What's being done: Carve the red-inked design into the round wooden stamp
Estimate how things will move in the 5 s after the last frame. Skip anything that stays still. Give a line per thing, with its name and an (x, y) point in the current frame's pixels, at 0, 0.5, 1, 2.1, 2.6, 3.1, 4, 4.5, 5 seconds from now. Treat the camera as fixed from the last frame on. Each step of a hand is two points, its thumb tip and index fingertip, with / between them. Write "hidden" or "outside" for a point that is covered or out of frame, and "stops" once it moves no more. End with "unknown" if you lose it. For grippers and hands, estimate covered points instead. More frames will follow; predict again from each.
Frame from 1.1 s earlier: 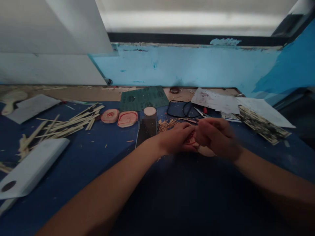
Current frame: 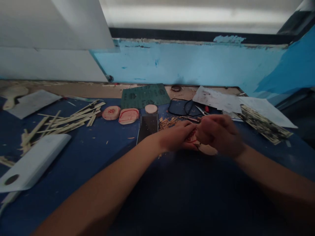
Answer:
right hand: (196, 123)/(205, 139) (197, 122)/(207, 140) (197, 122)/(208, 139) (198, 120)/(211, 139) (198, 119)/(211, 138) (200, 119)/(215, 137) (197, 119)/(209, 136) (199, 118)/(212, 137) (195, 120)/(206, 138)

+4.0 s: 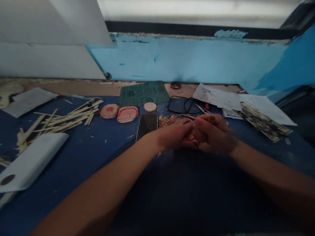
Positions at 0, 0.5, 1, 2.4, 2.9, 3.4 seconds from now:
round wooden stamp with red-inked design: (190, 137) (189, 137) (192, 137) (184, 133) (184, 133) hidden
left hand: (197, 149)/(201, 132) (196, 148)/(201, 133) (196, 148)/(202, 128) (175, 115)/(171, 118) (185, 114)/(186, 120) (215, 143)/(223, 136)
right hand: (199, 117)/(211, 135) (201, 117)/(214, 135) (197, 118)/(208, 137) (190, 125)/(188, 110) (182, 143)/(184, 106) (181, 154)/(170, 129)

